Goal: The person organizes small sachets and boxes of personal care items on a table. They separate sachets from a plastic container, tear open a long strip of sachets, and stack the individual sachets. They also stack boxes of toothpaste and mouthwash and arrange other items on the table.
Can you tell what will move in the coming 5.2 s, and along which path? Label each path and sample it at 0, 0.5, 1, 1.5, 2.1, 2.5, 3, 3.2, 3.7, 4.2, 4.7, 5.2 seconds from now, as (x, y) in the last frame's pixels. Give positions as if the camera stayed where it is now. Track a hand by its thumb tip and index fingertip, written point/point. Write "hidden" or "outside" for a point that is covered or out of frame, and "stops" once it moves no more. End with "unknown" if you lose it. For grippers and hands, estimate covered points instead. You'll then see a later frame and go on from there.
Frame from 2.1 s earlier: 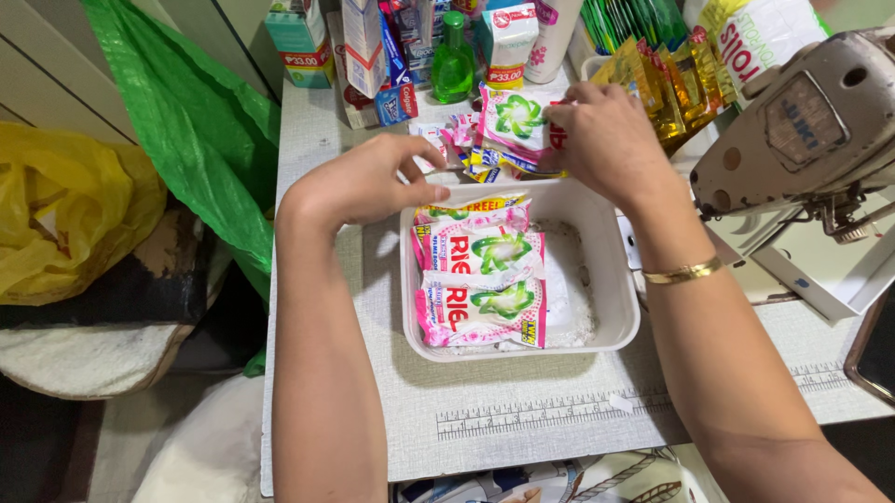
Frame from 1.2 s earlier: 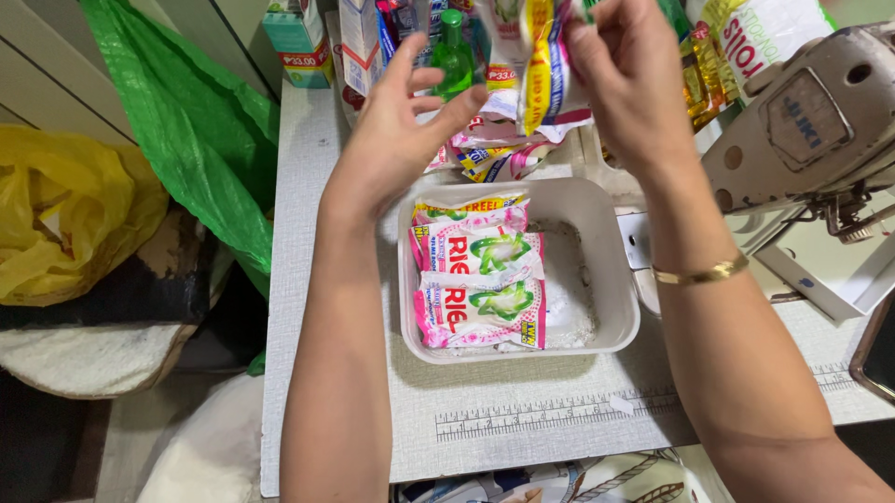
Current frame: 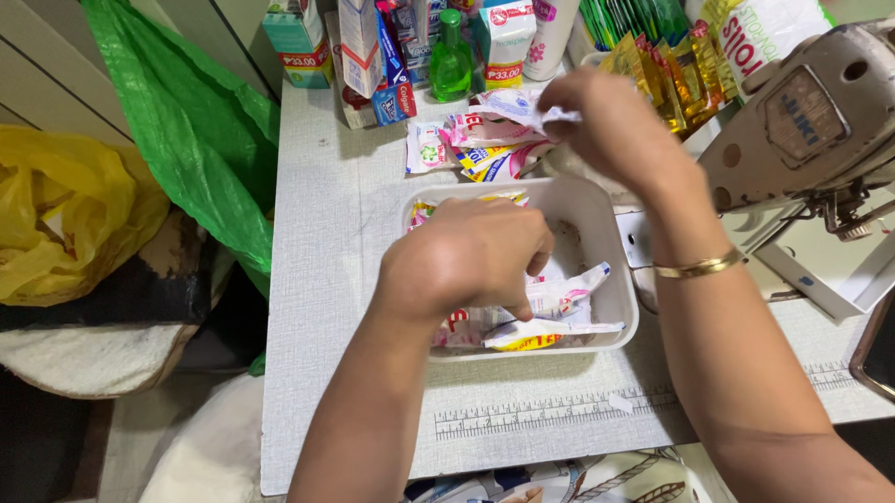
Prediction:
white plastic container: (519, 268) (519, 268) (519, 268) (519, 268) (519, 268) (514, 271) (518, 279) (516, 284) (513, 278) (512, 277) (509, 256) (479, 250)
Ariel twin sachet with yellow band: (517, 110) (521, 74) (507, 83) (504, 45) (574, 86) (535, 181) (501, 179) (474, 215) (439, 233) (469, 239) (466, 212) (466, 212)
left hand: (509, 311)/(517, 274) (474, 185)/(457, 146) (467, 97)/outside (480, 61)/(464, 14) (448, 205)/(460, 189) (442, 213)/(457, 200) (452, 254)/(478, 241) (479, 269)/(481, 263) (481, 266)/(470, 276) (448, 243)/(440, 246) (443, 223)/(438, 212) (479, 198)/(456, 170)
right hand: (557, 130)/(546, 114) (558, 71)/(550, 39) (546, 92)/(541, 21) (578, 8)/(565, 8) (577, 64)/(564, 66) (545, 193)/(543, 149) (518, 197)/(527, 162) (511, 222)/(517, 206) (478, 232)/(477, 222) (498, 210)/(500, 211) (546, 126)/(532, 100) (531, 151)/(518, 124)

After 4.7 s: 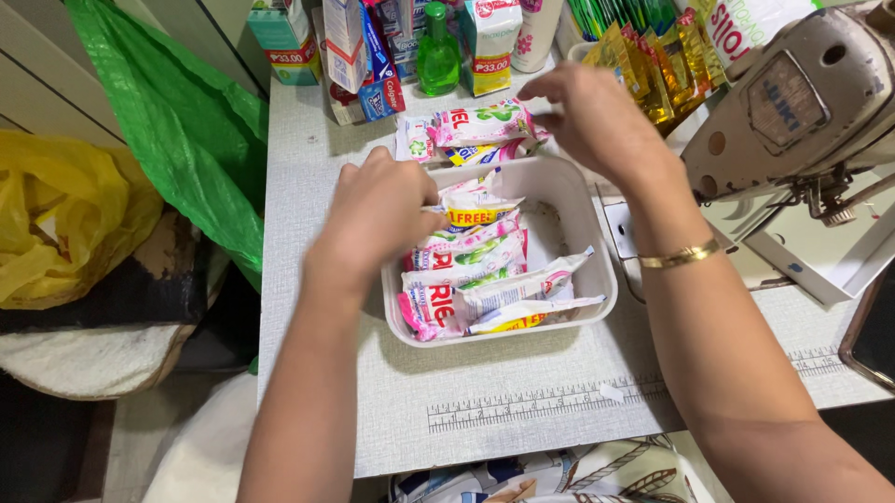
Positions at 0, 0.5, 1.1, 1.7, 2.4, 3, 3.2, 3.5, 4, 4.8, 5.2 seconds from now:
white plastic container: (498, 251) (464, 246) (464, 246) (464, 246) (464, 246) (464, 246) (464, 246) (464, 246) (464, 246) (468, 214) (469, 225)
Ariel twin sachet with yellow band: (529, 298) (529, 298) (529, 298) (529, 298) (506, 294) (459, 286) (468, 276) (466, 285) (475, 282) (500, 267) (500, 267)
white and pink Ariel sachet: (482, 124) (479, 127) (480, 124) (504, 73) (533, 222) (478, 303) (477, 293) (522, 266) (533, 253) (506, 211) (436, 253)
left hand: (435, 220)/(430, 209) (471, 193)/(447, 166) (517, 244)/(533, 209) (446, 180)/(410, 179) (486, 314)/(486, 270) (465, 286)/(488, 247) (469, 283)/(482, 244) (466, 285)/(481, 249) (470, 283)/(482, 246) (440, 235)/(477, 188) (417, 264)/(425, 224)
right hand: (538, 120)/(524, 94) (524, 146)/(510, 118) (522, 138)/(518, 121) (565, 54)/(559, 52) (625, 195)/(595, 195) (542, 274)/(509, 264) (522, 278)/(515, 263) (576, 239)/(579, 234) (575, 225)/(564, 211) (572, 204)/(581, 194) (463, 247)/(459, 233)

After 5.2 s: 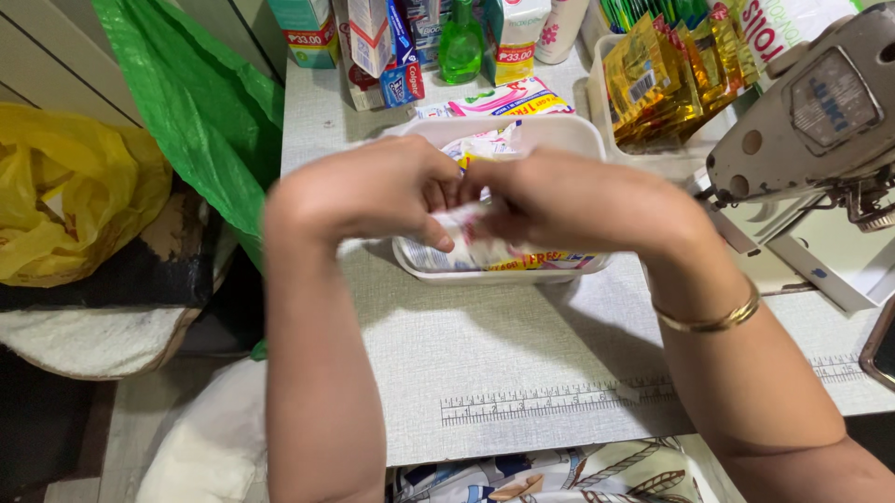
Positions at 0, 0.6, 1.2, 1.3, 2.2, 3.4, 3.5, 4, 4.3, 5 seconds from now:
white plastic container: (502, 200) (502, 200) (502, 200) (502, 200) (502, 200) (502, 200) (502, 200) (502, 200) (502, 200) (529, 200)
white and pink Ariel sachet: (468, 238) (454, 258) (448, 275) stops
pink Ariel sachet with yellow band: (512, 101) (512, 101) (512, 101) (512, 101) (510, 108) (493, 108) (493, 106) (508, 21) (566, 158) (545, 186)
left hand: (440, 249)/(448, 209) (445, 273)/(439, 228) (486, 186)/(473, 115) (485, 193)/(473, 121) (457, 186)/(448, 158) (450, 199)/(455, 158) (449, 197)/(454, 156) (450, 139)/(457, 144) (457, 128)/(453, 134) (440, 138)/(440, 125)
right hand: (489, 234)/(484, 219) (485, 274)/(492, 259) (543, 86)/(549, 89) (532, 92)/(536, 103) (577, 129)/(539, 124) (525, 116)/(519, 93) (526, 111)/(525, 97) (553, 52)/(569, 40) (570, 164)/(584, 164) (557, 84)/(546, 69)

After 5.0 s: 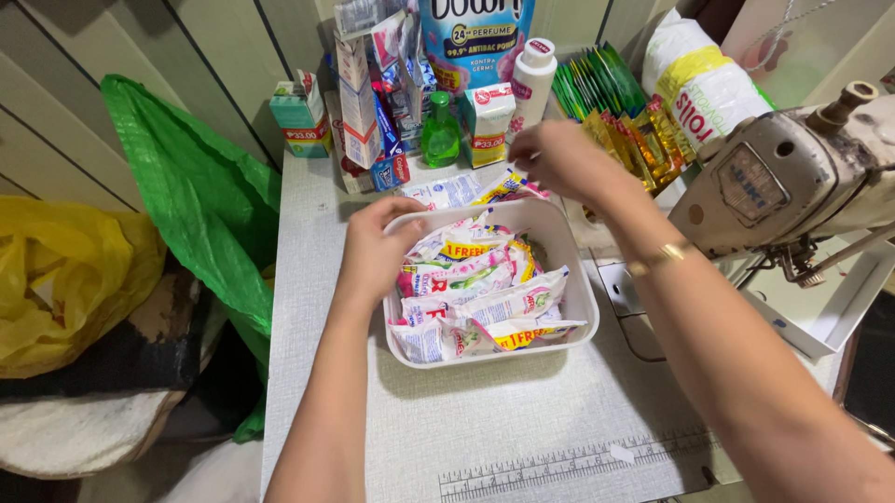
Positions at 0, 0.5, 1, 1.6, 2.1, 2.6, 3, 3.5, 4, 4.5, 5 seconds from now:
white plastic container: (491, 284) (475, 286) (468, 294) (475, 289) (478, 287) (476, 289) (479, 290) (484, 294) (489, 292) (491, 293) (481, 287)
pink Ariel sachet with yellow band: (512, 189) (484, 192) (454, 236) (412, 297) (444, 294) stops
small white Ariel sachet: (447, 193) (447, 193) (447, 193) (447, 193) (447, 193) (437, 198) (476, 168) (515, 236) (512, 265) (509, 264) (508, 250)
left hand: (419, 224)/(419, 213) (413, 220)/(417, 212) (408, 225)/(413, 216) (409, 222)/(415, 214) (410, 221)/(416, 212) (409, 222)/(415, 213) (410, 222)/(415, 214) (412, 222)/(418, 214) (415, 224)/(421, 215) (409, 233)/(402, 227) (384, 249)/(386, 279)
right hand: (516, 177)/(506, 165) (498, 206)/(491, 191) unknown

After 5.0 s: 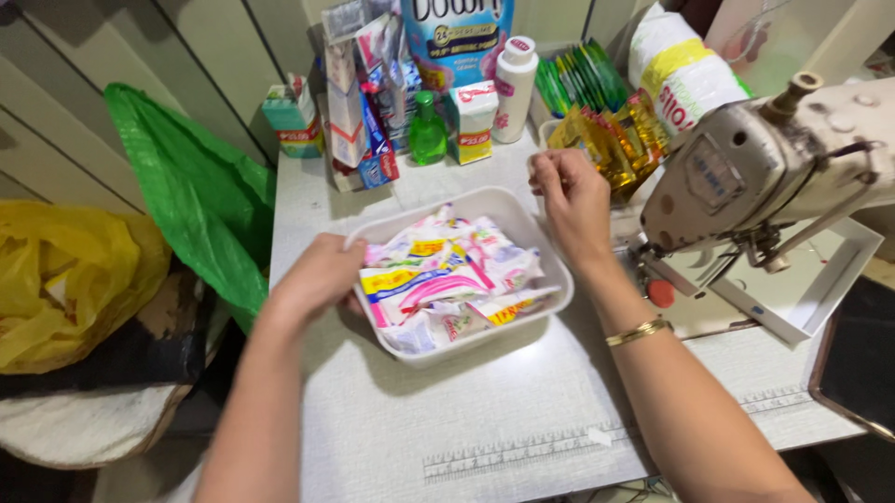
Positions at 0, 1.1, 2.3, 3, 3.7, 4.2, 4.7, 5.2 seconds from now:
white plastic container: (459, 277) outside (580, 67) stops
long strip of pink and white sachets: (378, 49) (378, 49) (378, 49) (363, 19) (376, 125) (381, 229) (420, 250) (394, 247)
left hand: (368, 242)/(372, 270) (631, 14)/(602, 24) (377, 102)/(386, 97) (404, 34)/(403, 22) (330, 177)/(345, 140) (368, 238)/(360, 206) (362, 241)/(346, 200) (444, 248)/(445, 243)
right hand: (539, 164)/(534, 169) (478, 241)/(470, 205) (475, 226)/(472, 219) (476, 223)/(471, 197) (486, 197)/(474, 179) (489, 197)/(472, 178) (449, 299)/(446, 274) (493, 261)/(479, 250)

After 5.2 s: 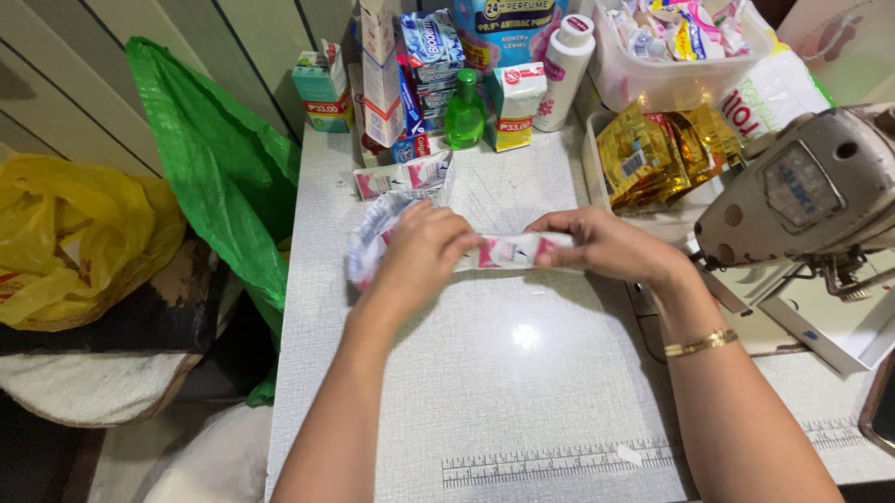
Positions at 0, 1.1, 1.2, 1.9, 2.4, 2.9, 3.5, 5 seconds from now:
long strip of pink and white sachets: (427, 238) (401, 242) (400, 244) (397, 247) (401, 246) (424, 239) (395, 249) (391, 250)
left hand: (482, 244)/(483, 239) (496, 256)/(496, 259) (501, 258)/(497, 260) (501, 242)/(504, 248) (500, 234)/(506, 243) (515, 266)/(521, 234) (495, 254)/(502, 250) (499, 277)/(500, 260)
right hand: (534, 262)/(518, 248) (506, 274)/(518, 271) (506, 271)/(519, 272) (494, 259)/(509, 260) (498, 251)/(516, 249) (529, 223)/(519, 236) (514, 270)/(517, 255) (516, 273)/(511, 258)

